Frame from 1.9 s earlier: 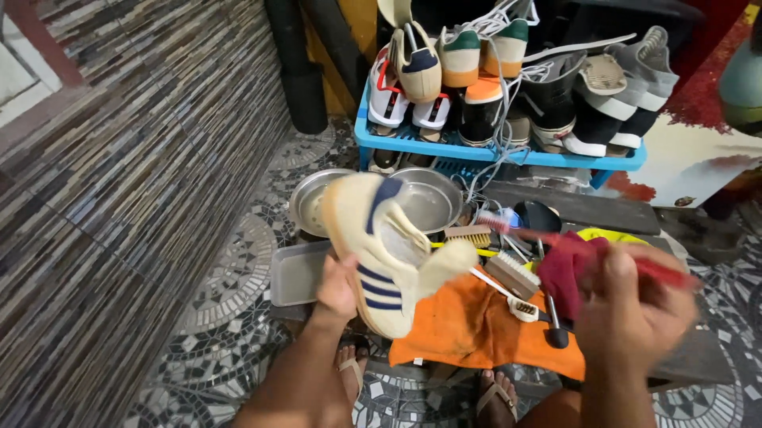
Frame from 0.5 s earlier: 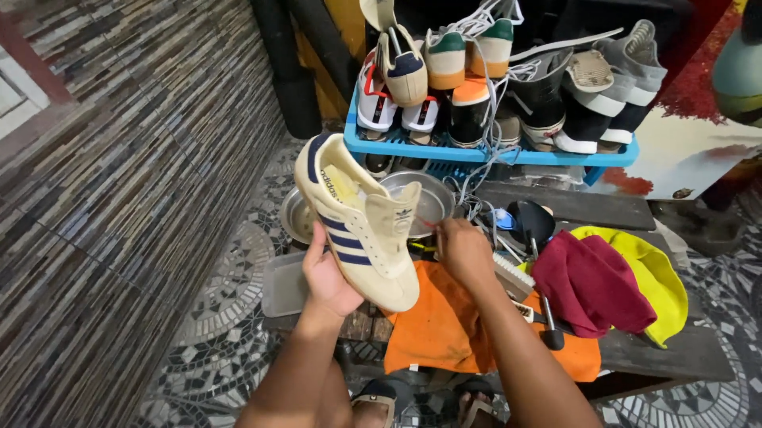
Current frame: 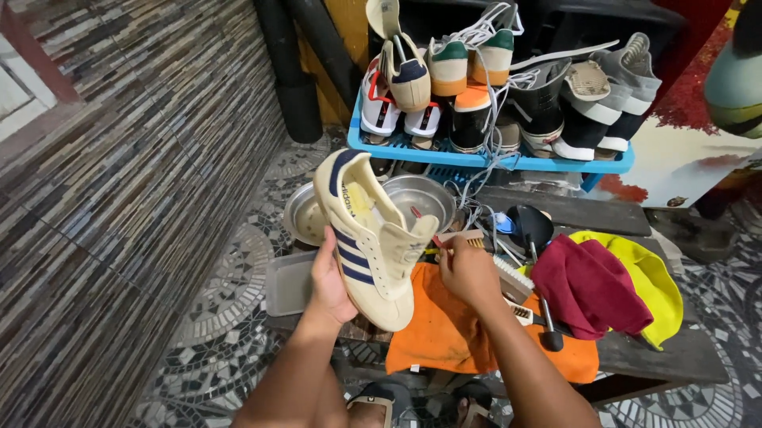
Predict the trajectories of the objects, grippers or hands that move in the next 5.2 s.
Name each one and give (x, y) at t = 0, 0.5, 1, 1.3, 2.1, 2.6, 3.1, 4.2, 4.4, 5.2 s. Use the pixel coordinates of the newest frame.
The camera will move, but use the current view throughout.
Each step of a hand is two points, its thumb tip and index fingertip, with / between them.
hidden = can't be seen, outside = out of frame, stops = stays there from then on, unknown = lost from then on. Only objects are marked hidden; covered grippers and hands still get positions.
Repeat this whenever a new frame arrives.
cream sneaker with navy stripes: (367, 241) (376, 251) (370, 244) (377, 251) (378, 256) (377, 252) (372, 252) (381, 265) (384, 264) (407, 287)
red toothbrush: (433, 237) (455, 263) (439, 222) (438, 238) (457, 215) (441, 244) (454, 215) (509, 236) (524, 264) (513, 302)
left hand: (328, 226)/(367, 210) (337, 228)/(379, 217) (332, 226)/(373, 211) (340, 248)/(380, 225) (352, 285)/(355, 233) (345, 268)/(370, 231) (344, 250)/(368, 218) (355, 275)/(373, 232) (366, 281)/(385, 237) (387, 297)/(401, 260)
right hand: (441, 256)/(445, 252) (459, 255)/(459, 262) (448, 242)/(449, 251) (443, 250)/(447, 261) (463, 239)/(459, 257) (444, 257)/(448, 268) (467, 244)/(452, 252) (531, 254)/(521, 245) (550, 277)/(545, 266) (532, 301)/(525, 293)

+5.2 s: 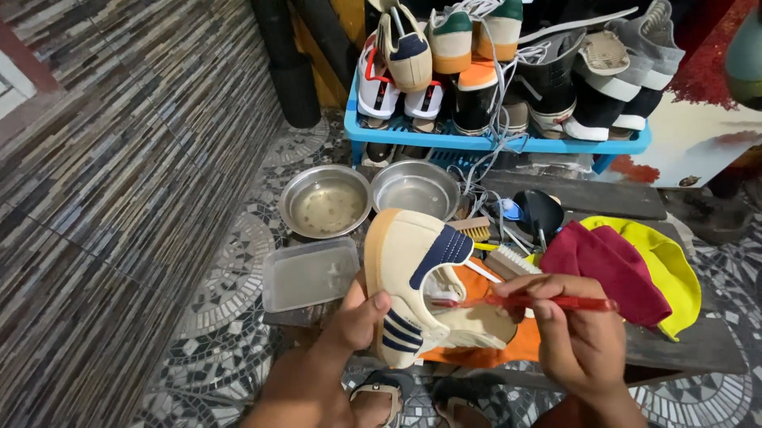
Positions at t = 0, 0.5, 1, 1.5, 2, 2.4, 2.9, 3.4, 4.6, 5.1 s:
cream sneaker with navy stripes: (407, 283) (405, 283) (405, 283) (402, 284) (399, 280) (406, 282) (416, 290) (415, 292) (416, 299) (411, 310)
red toothbrush: (524, 302) (520, 306) (538, 315) (505, 298) (530, 294) (502, 290) (542, 278) (529, 283) (497, 302) (524, 284)
left hand: (386, 295)/(402, 254) (382, 306)/(410, 255) (375, 316)/(407, 254) (379, 315)/(402, 246) (372, 311)/(408, 243) (378, 310)/(409, 249) (385, 308)/(414, 257) (382, 305)/(418, 257) (385, 287)/(400, 265) (377, 279)/(410, 300)
right hand: (545, 301)/(536, 292) (501, 311)/(516, 323) (531, 322)/(538, 332) (497, 304)/(519, 299) (522, 291)/(548, 300) (498, 293)/(517, 290) (516, 278)/(539, 275) (501, 295)/(518, 280) (490, 307)/(498, 299) (513, 287)/(538, 281)

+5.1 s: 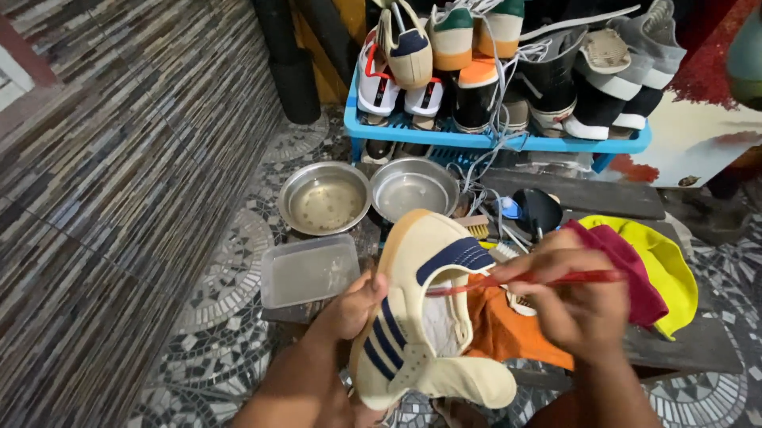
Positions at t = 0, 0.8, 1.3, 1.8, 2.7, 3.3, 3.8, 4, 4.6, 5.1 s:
cream sneaker with navy stripes: (411, 307) (414, 313) (411, 308) (418, 312) (406, 300) (412, 295) (399, 299) (400, 300) (394, 286) (385, 279)
red toothbrush: (524, 281) (514, 306) (515, 346) (496, 345) hidden hidden (473, 324) (479, 327) (526, 320) (481, 289)
left hand: (378, 276)/(410, 296) (381, 292)/(415, 277) (360, 333)/(399, 260) (361, 343)/(390, 263) (393, 390)/(361, 264) (387, 383)/(380, 281) (358, 341)/(375, 253) (358, 345)/(382, 255) (361, 332)/(369, 249) (359, 316)/(363, 245)
right hand: (514, 284)/(538, 278) (499, 315)/(520, 296) (482, 330)/(477, 336) (484, 335)/(486, 328) (453, 317)/(492, 327) (477, 325)/(528, 298) (467, 319)/(467, 307) (474, 321)/(487, 299) (539, 325)/(545, 304) (494, 299)/(501, 286)

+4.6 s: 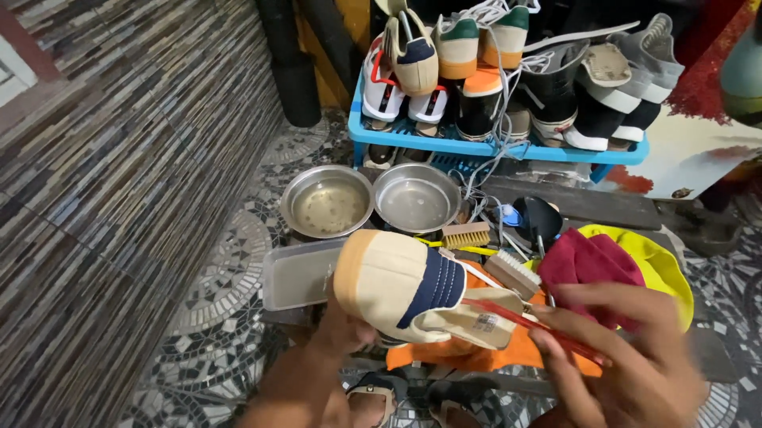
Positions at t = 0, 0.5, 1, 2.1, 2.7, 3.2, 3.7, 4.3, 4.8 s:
cream sneaker with navy stripes: (398, 290) (388, 283) (385, 280) (424, 297) (417, 293) (417, 294) (417, 293) (424, 299) (421, 305)
red toothbrush: (530, 325) (484, 294) (519, 291) (531, 291) (518, 296) (528, 287) (548, 292) (526, 307) (529, 328)
left hand: (366, 336)/(373, 253) (362, 320)/(367, 249) (362, 317)/(362, 251) (387, 330)/(418, 270) (380, 318)/(418, 265) (379, 325)/(413, 266) (380, 319)/(409, 263) (384, 329)/(414, 274) (373, 327)/(389, 264)
right hand: (542, 330)/(549, 309) (497, 305)/(504, 291) (541, 295)/(542, 289) (509, 293)/(532, 288) (517, 298)/(530, 297) (504, 289)/(522, 288) (529, 292)/(559, 292) (499, 310)/(502, 303) (492, 328)/(512, 328)

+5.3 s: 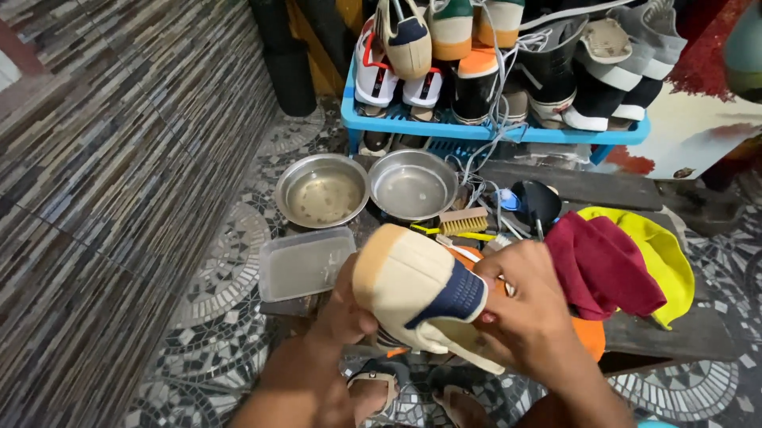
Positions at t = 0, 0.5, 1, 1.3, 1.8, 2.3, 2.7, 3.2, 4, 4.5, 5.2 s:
cream sneaker with navy stripes: (417, 291) (415, 283) (396, 280) (403, 283) (339, 247) (365, 255) (382, 257) (379, 258) (394, 248) (381, 255) (376, 256)
red toothbrush: (486, 317) (526, 313) (492, 306) (502, 305) (529, 227) (448, 197) (435, 197) (435, 214) (445, 207) (441, 194) (444, 208)
left hand: (362, 315)/(383, 245) (369, 315)/(397, 242) (365, 299)/(381, 234) (364, 312)/(392, 244) (292, 252)/(320, 211) (317, 238)/(340, 200) (347, 230)/(373, 216) (336, 222)/(368, 209) (350, 211)/(391, 194) (337, 222)/(371, 198) (356, 256)/(375, 218)
right hand: (471, 300)/(486, 308) (489, 306)/(505, 298) (466, 312)/(476, 305) (488, 299)/(499, 303) (549, 223)/(573, 225) (452, 199)/(452, 196) (435, 202)/(434, 196) (443, 232)/(453, 229) (457, 224)/(455, 230) (448, 212)/(454, 231) (448, 224)/(452, 243)

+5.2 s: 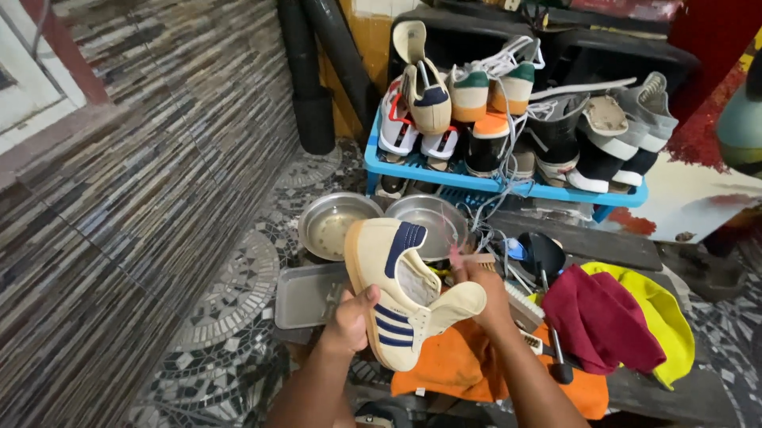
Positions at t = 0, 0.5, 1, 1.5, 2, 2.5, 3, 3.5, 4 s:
cream sneaker with navy stripes: (393, 291) (397, 296) (394, 305) (398, 310) (394, 309) (404, 318) (407, 321) (418, 333) (424, 342)
red toothbrush: (455, 252) (463, 239) (459, 254) (472, 239) (511, 262) (560, 319) (492, 338) (519, 330) (511, 322)
left hand: (375, 289)/(394, 256) (370, 274)/(393, 253) (358, 282)/(381, 254) (360, 284)/(382, 256) (361, 280)/(400, 257) (373, 277)/(425, 267) (377, 313)/(389, 292) (387, 312)/(404, 296) (413, 290)/(453, 295)
right hand: (458, 267)/(461, 286) (468, 258)/(464, 270) (464, 265)/(469, 285) (474, 256)/(460, 269) (532, 278)/(532, 265) (597, 337)/(591, 329) (511, 358)/(501, 351) (522, 337)/(532, 338) (504, 325)/(518, 315)

